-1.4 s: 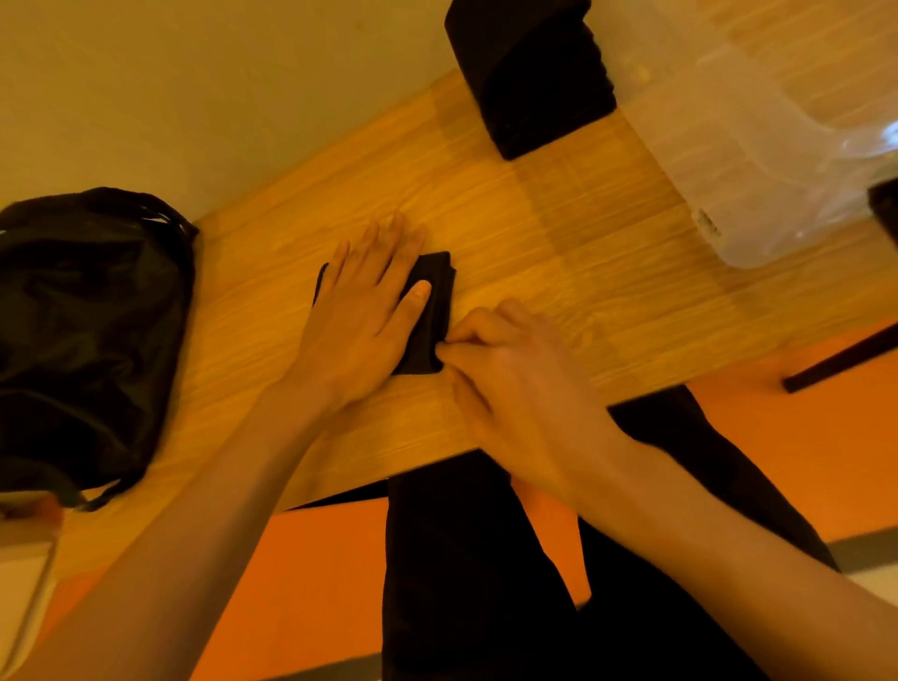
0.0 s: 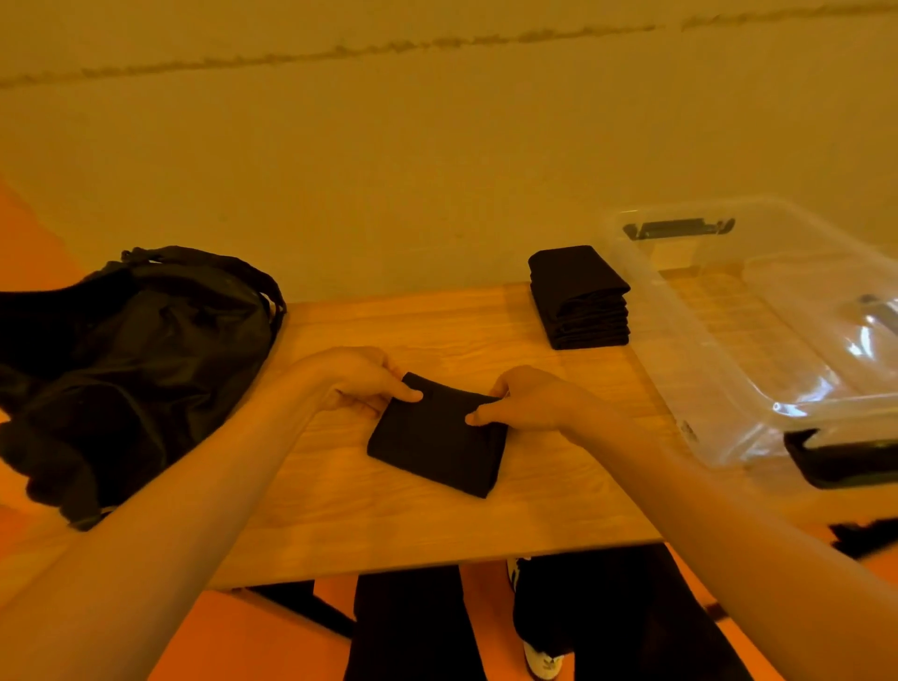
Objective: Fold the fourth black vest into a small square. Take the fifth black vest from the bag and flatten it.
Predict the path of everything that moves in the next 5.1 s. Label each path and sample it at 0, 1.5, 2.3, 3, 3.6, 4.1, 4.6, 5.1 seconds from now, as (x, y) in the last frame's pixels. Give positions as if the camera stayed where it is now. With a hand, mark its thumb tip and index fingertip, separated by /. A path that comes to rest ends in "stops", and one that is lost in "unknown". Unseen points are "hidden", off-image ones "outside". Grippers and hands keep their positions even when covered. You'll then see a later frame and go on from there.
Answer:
small folded black vest: (438, 435) (604, 404) (610, 397) (611, 400) (618, 397) stops
left hand: (416, 403)/(408, 392) (586, 443)/(596, 395) (622, 399)/(638, 356) (634, 397)/(646, 358) (629, 396)/(640, 349) (433, 428)/(409, 363) (121, 451)/(59, 393) (24, 458)/outside
right hand: (465, 415)/(489, 411) (597, 447)/(617, 410) (582, 448)/(614, 399) (591, 463)/(613, 397) (618, 496)/(640, 422) (481, 492)/(493, 413) (227, 392)/(256, 331) (71, 354)/(95, 304)

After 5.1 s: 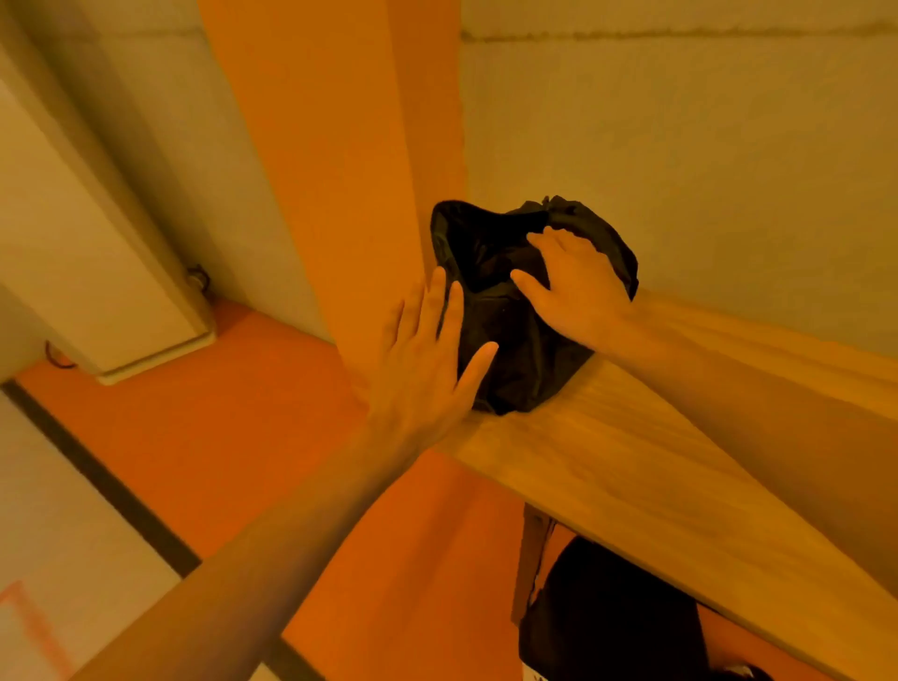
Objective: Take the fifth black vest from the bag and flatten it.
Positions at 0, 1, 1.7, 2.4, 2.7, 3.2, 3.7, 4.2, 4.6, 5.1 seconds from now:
black V-neck vest: hidden (522, 234) (601, 100) (894, 62) outside outside outside outside outside (856, 423)
left hand: (488, 339)/(451, 280) (522, 369)/(487, 312) (542, 179)/(503, 117) outside outside (875, 193)/(820, 221) outside/(895, 448) outside outside (842, 280)/(867, 280)
right hand: (514, 271)/(532, 235) (528, 217)/(528, 222) outside outside outside outside outside outside outside outside

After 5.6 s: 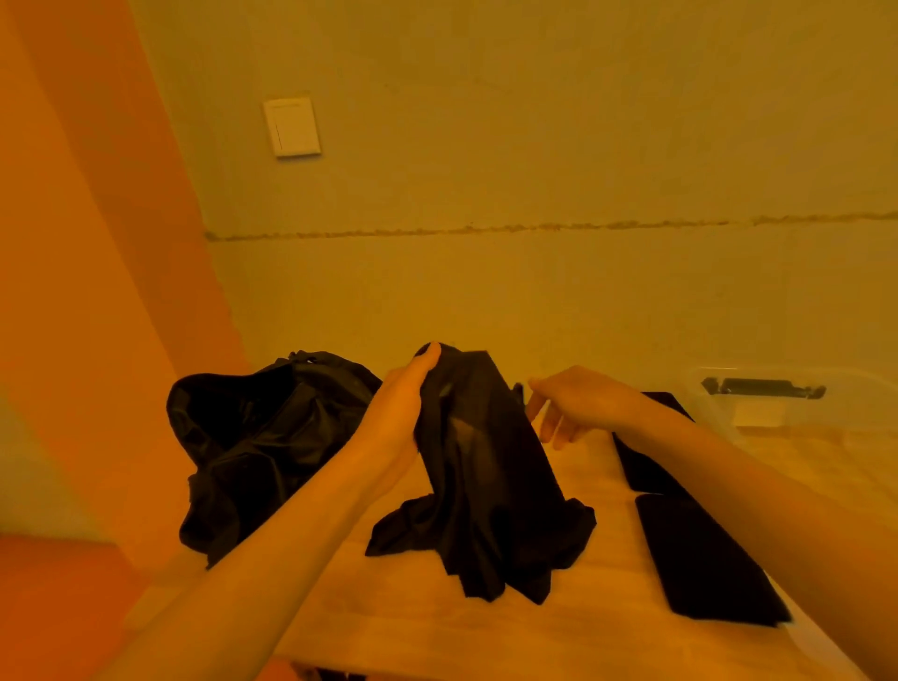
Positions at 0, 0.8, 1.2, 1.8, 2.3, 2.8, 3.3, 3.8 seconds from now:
black V-neck vest: (484, 477) (494, 441) (488, 453) (447, 407) (515, 487) (521, 502) (507, 502) (572, 464)
left hand: (438, 349)/(461, 360) (422, 335)/(442, 323) (413, 311)/(435, 300) (280, 291)/(336, 284) (434, 396)/(403, 420) (525, 420)/(540, 419) (524, 423)/(527, 441) (457, 301)/(464, 275)
right hand: (530, 378)/(534, 418) (557, 332)/(545, 333) (513, 432)/(514, 428) (603, 307)/(580, 343) (561, 309)/(591, 352) (591, 446)/(590, 420) (571, 310)/(568, 320) (716, 278)/(714, 289)

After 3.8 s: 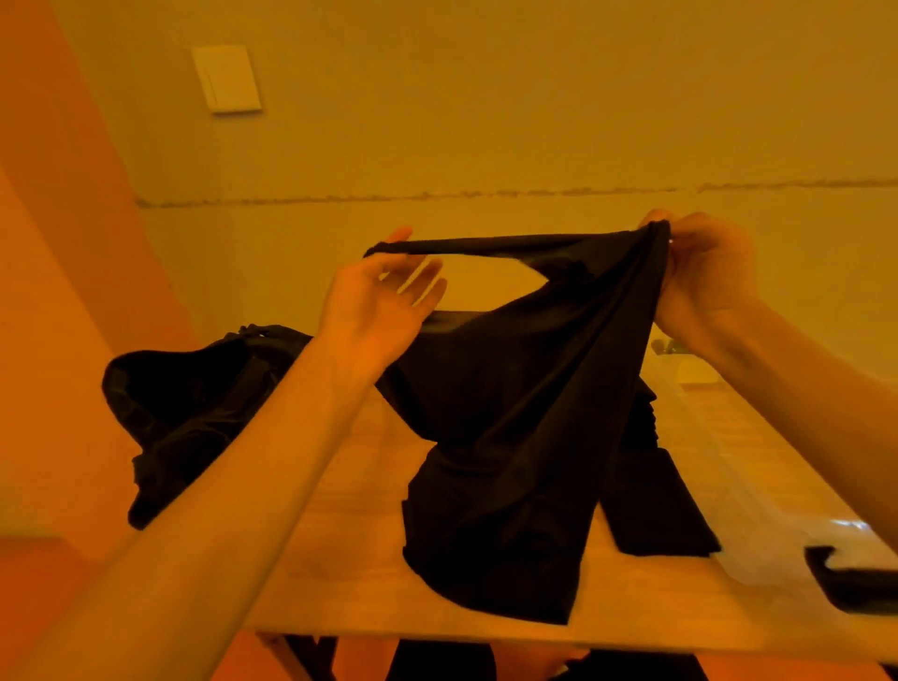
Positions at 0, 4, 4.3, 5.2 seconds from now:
black V-neck vest: (526, 421) hidden (501, 372) (473, 211)

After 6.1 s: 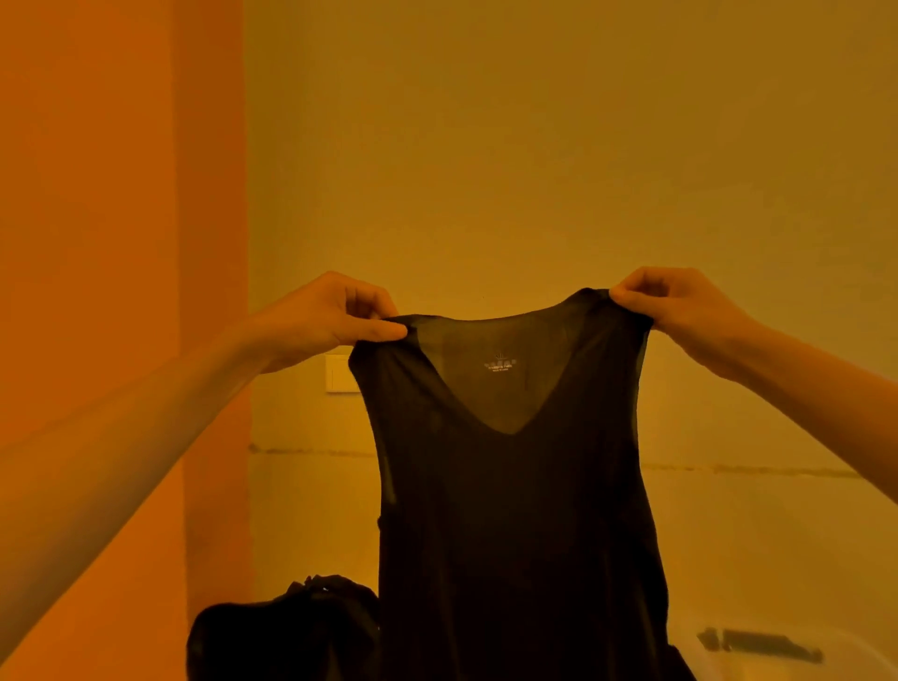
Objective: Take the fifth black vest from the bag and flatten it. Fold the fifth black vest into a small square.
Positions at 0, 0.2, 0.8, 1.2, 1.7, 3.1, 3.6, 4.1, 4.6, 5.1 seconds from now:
black V-neck vest: (516, 541) (501, 541) (484, 636) outside outside outside outside outside outside outside
left hand: (408, 328)/(401, 338) (390, 299)/(384, 309) (327, 288)/(321, 285) (415, 488)/(412, 493) (445, 548)/(432, 557) outside outside outside outside outside
right hand: (612, 292)/(610, 307) (616, 284)/(611, 294) (642, 244)/(634, 258) (573, 493)/(576, 509) (564, 550)/(574, 557) outside outside outside outside outside

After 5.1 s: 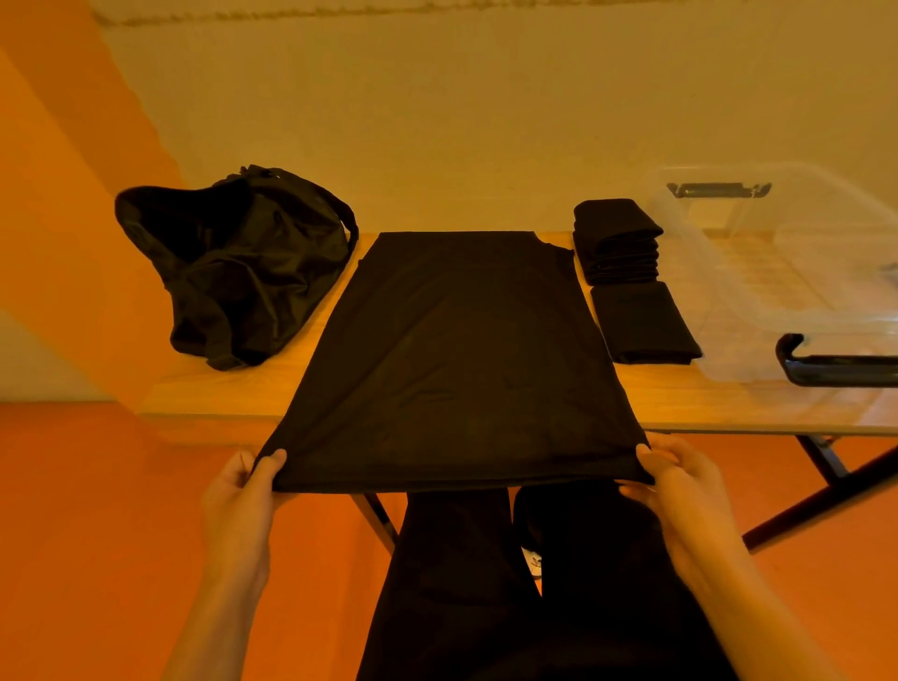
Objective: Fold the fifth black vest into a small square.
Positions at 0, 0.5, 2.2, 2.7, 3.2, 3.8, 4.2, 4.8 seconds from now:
black V-neck vest: (460, 337) (452, 306) (461, 348) (457, 335) (452, 318) (450, 290) (452, 282) (456, 283)
left hand: (280, 456)/(262, 484) (266, 313)/(252, 310) (297, 508)/(308, 479) unknown
right hand: (638, 448)/(625, 440) (638, 294)/(624, 281) (652, 517)/(618, 481) unknown

